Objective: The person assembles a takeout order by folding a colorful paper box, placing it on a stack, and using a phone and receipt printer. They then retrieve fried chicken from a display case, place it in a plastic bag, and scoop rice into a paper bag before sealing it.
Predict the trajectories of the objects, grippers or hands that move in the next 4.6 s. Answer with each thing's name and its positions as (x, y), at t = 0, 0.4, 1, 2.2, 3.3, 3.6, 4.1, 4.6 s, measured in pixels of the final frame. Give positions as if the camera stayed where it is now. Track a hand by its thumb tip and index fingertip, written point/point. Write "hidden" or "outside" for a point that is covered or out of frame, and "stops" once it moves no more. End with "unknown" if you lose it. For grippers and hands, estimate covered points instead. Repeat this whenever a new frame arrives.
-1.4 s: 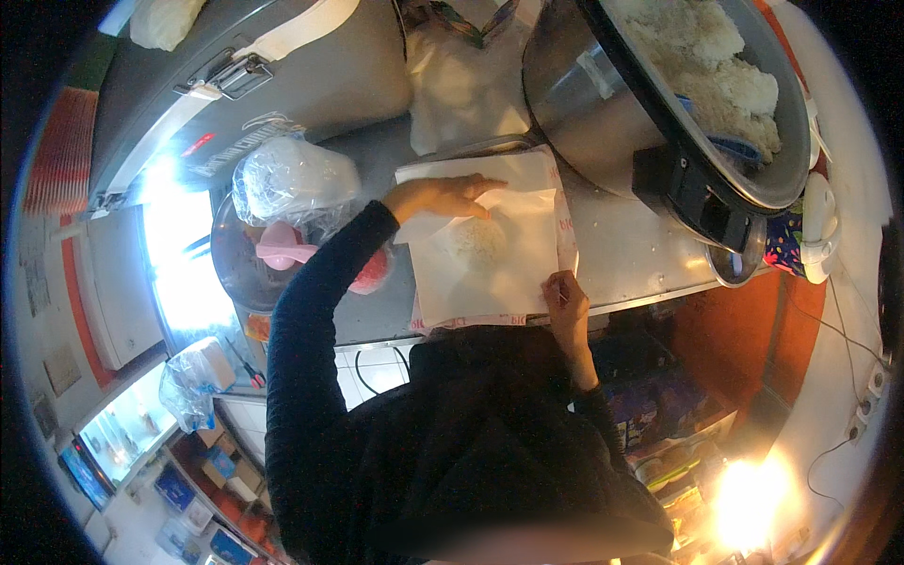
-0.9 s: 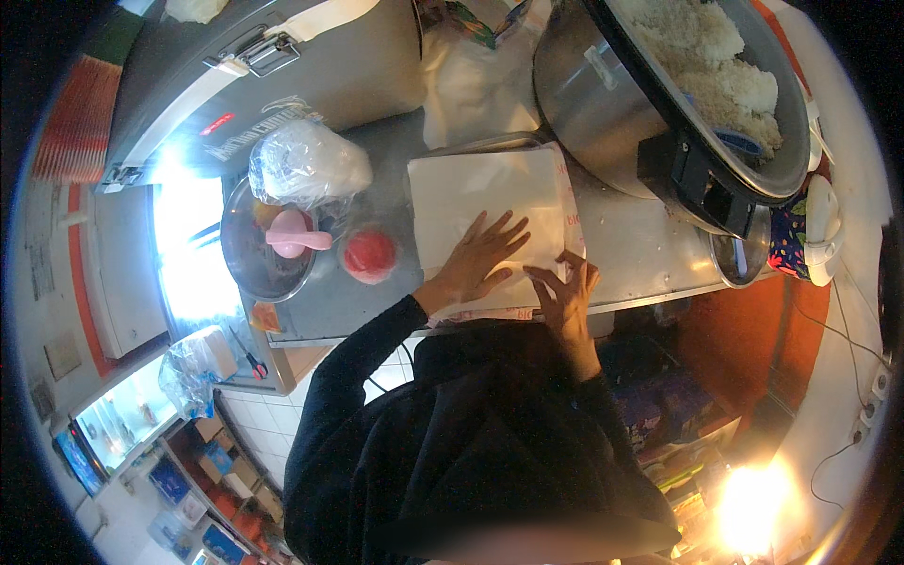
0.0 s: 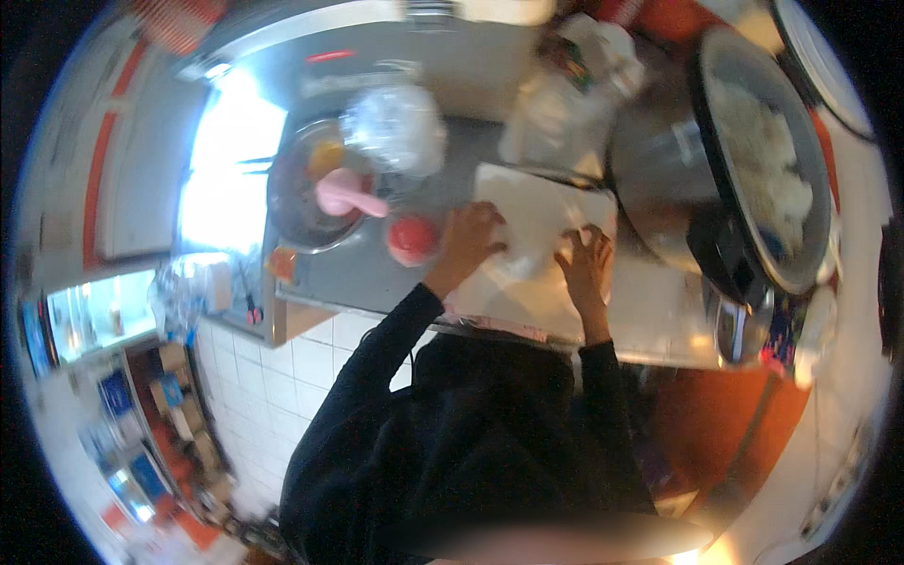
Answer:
white paper wrapper with rice portion: (528, 257) (546, 250) (528, 235) (553, 281) (631, 303) (644, 296) hidden hidden
blue plastic rice scoop: (770, 243) (770, 243) (770, 243) (770, 243) (770, 243) (699, 185) (760, 197) (681, 173)
left hand: (503, 241)/(497, 228) (531, 261)/(530, 255) (512, 247)/(511, 245) (547, 266)/(531, 256) (643, 310)/(627, 272) (645, 282)/(623, 237) (694, 313)/(676, 164) (646, 195)/(608, 182)
right hand: (561, 252)/(570, 235) (561, 235)/(558, 224) (542, 220)/(536, 208) (563, 284)/(566, 269) (760, 220)/(760, 207) (738, 231)/(735, 204) (791, 250)/(778, 187) (720, 219)/(700, 173)

